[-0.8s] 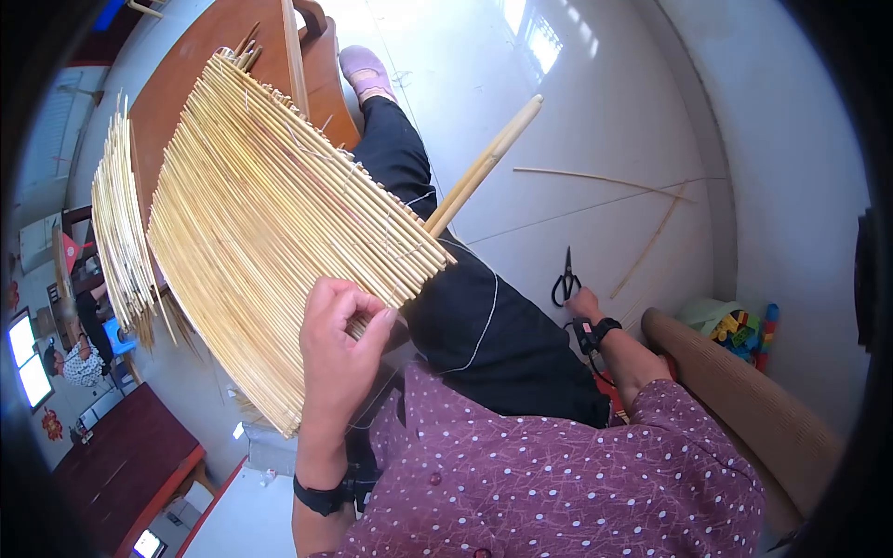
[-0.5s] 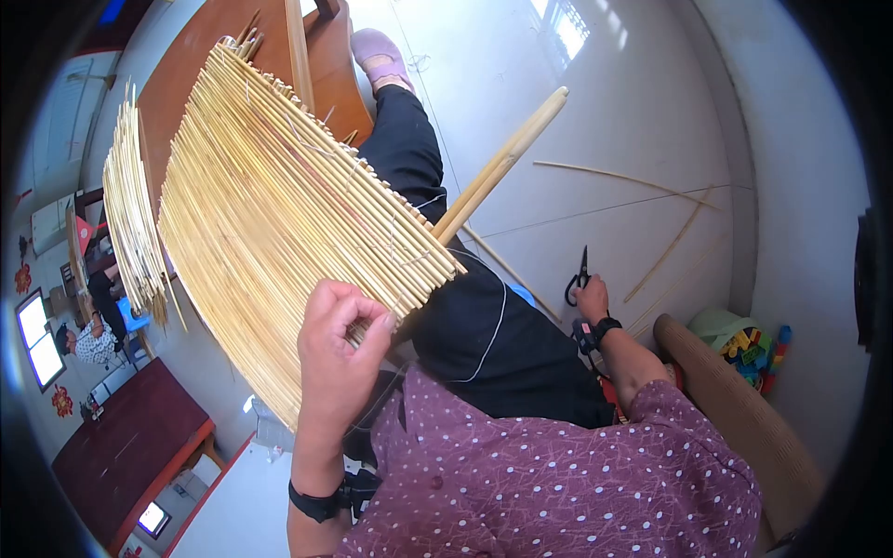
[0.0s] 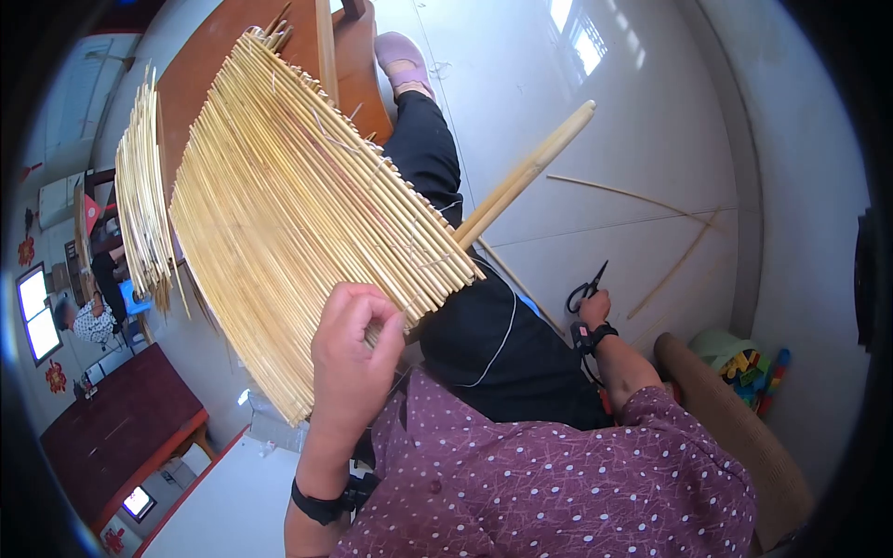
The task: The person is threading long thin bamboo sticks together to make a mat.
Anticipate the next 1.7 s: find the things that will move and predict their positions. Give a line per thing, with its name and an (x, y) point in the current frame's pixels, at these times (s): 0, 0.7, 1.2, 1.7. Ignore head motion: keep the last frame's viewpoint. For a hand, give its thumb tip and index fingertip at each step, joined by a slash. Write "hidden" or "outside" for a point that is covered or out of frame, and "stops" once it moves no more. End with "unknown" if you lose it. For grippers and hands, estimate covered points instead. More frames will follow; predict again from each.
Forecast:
black scissors: (589, 287) (517, 356) (468, 340) (470, 331)
right hand: (585, 299)/(596, 296) (512, 394)/(508, 365) (465, 353)/(470, 373) (452, 348)/(469, 360)

